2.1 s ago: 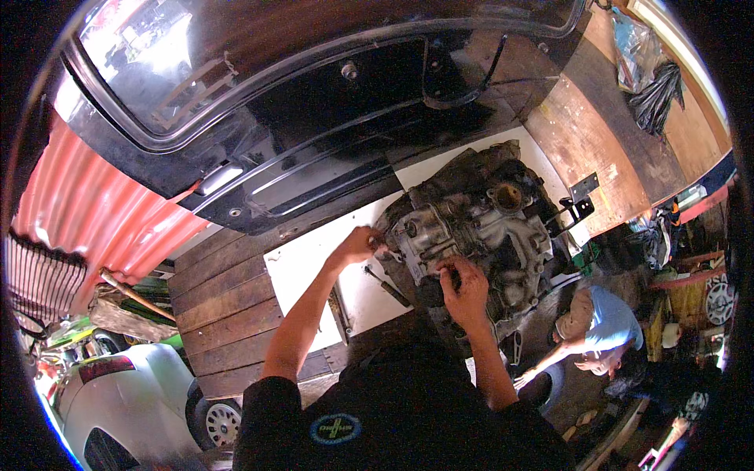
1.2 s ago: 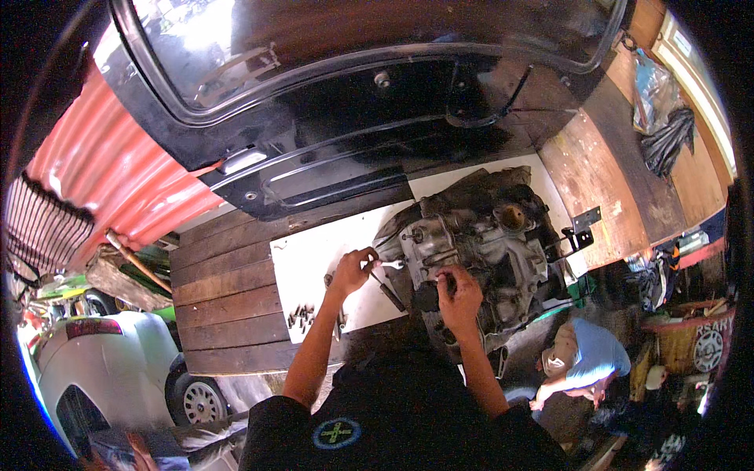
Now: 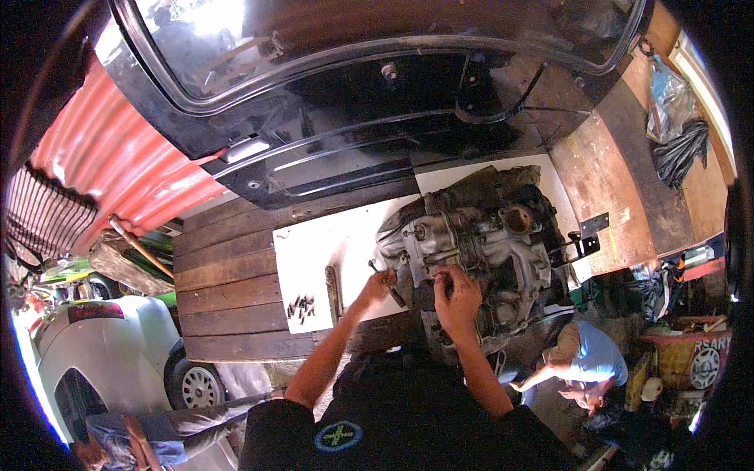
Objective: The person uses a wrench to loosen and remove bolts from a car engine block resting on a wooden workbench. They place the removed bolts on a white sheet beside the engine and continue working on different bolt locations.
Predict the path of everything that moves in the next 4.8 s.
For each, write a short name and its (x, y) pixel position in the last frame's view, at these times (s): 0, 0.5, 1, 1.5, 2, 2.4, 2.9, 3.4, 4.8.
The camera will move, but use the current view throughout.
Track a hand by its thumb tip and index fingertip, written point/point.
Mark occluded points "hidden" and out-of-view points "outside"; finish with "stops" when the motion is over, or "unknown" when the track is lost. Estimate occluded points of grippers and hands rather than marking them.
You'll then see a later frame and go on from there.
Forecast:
small silver wrench: (390, 276) (383, 272) (394, 246) (401, 240) (401, 240) (394, 250) (396, 271) (386, 246) (400, 241)
left hand: (395, 272)/(393, 284) (380, 269)/(376, 270) (386, 242)/(391, 237) (392, 239)/(401, 233) (388, 236)/(397, 235) (389, 246)/(393, 244) (395, 269)/(399, 283) (372, 242)/(378, 241) (390, 243)/(390, 239)

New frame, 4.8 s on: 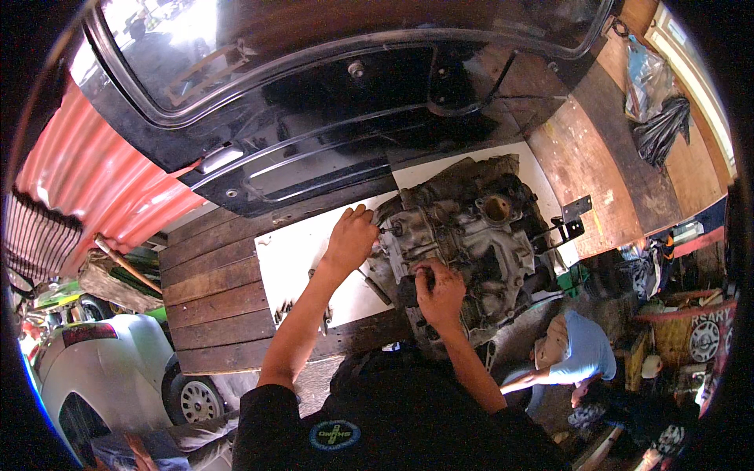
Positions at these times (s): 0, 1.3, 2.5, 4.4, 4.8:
small silver wrench: (378, 239) (371, 238) (360, 274) (383, 267) (383, 263)
left hand: (368, 242)/(368, 238) (370, 239)/(369, 235) (364, 280)/(370, 277) (380, 259)/(387, 279) (384, 261)/(392, 275)

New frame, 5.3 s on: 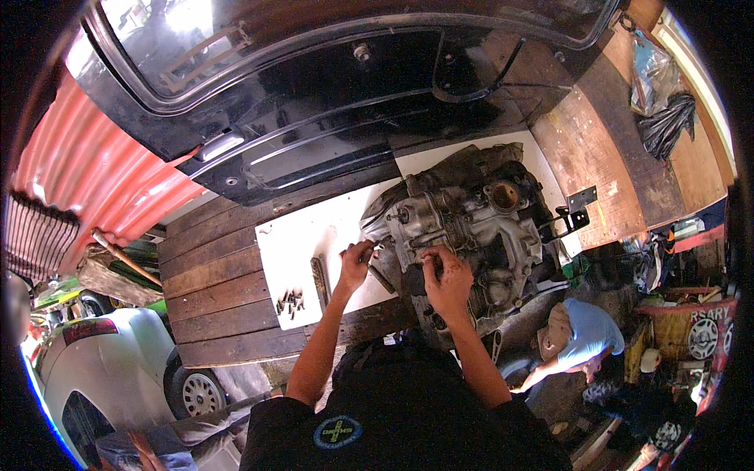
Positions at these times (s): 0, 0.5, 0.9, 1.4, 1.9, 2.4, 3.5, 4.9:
small silver wrench: (376, 245) (378, 238) (382, 239) (390, 255) (378, 241) (383, 232) (375, 253) (369, 252)
left hand: (371, 249)/(375, 246) (368, 239)/(377, 238) (377, 239)/(381, 242) (389, 254)/(396, 270) (371, 241)/(372, 243) (372, 238)/(380, 233) (372, 253)/(379, 266) (372, 252)/(373, 263)

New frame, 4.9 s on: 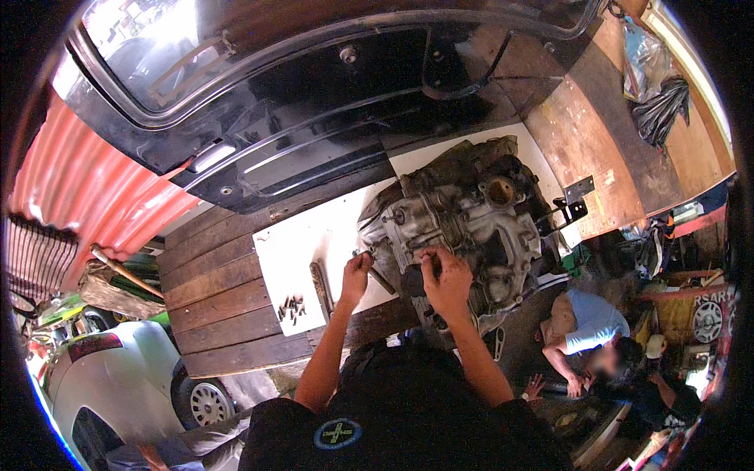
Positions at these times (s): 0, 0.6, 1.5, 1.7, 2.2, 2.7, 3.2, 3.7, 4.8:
small silver wrench: (368, 253) (376, 236) (375, 256) (374, 243) (381, 231) (386, 256) (372, 242) (376, 238) (374, 256)
left hand: (370, 253)/(372, 264) (369, 239)/(377, 239) (377, 256)/(376, 266) (373, 244)/(373, 245) (378, 236)/(379, 234) (386, 250)/(396, 264) (369, 244)/(371, 241) (368, 242)/(376, 239) (375, 258)/(380, 267)

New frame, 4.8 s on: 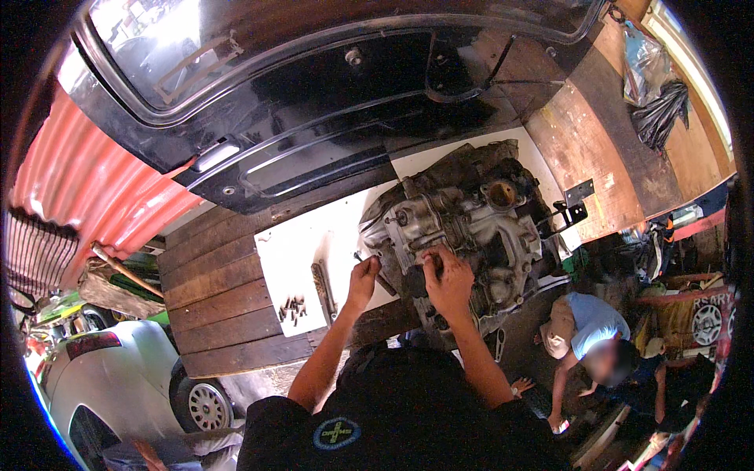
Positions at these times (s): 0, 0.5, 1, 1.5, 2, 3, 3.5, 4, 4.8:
small silver wrench: (377, 258) (378, 237) (380, 241) (384, 262) (376, 244) (380, 242) (390, 259) (375, 248) (382, 231)
left hand: (377, 260)/(383, 268) (372, 243)/(380, 237) (374, 244)/(379, 243) (383, 255)/(391, 270) (369, 246)/(372, 243) (380, 242)/(379, 241) (387, 255)/(398, 271) (378, 249)/(374, 249) (380, 239)/(379, 229)

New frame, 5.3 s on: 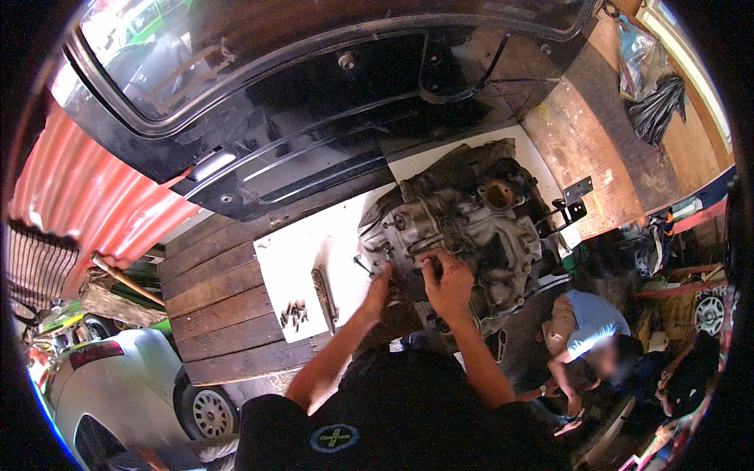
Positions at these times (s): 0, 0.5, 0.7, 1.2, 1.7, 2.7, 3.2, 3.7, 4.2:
small silver wrench: (386, 261) (365, 257) (368, 250) (375, 233) (376, 233) (363, 256) (379, 237) (373, 244) (371, 244)
left hand: (384, 260)/(396, 273) (363, 261)/(362, 269) (362, 253)/(363, 251) (370, 238)/(377, 233) (370, 238)/(378, 233) (379, 259)/(379, 262) (388, 251)/(384, 242) (381, 252)/(376, 251) (382, 250)/(380, 257)

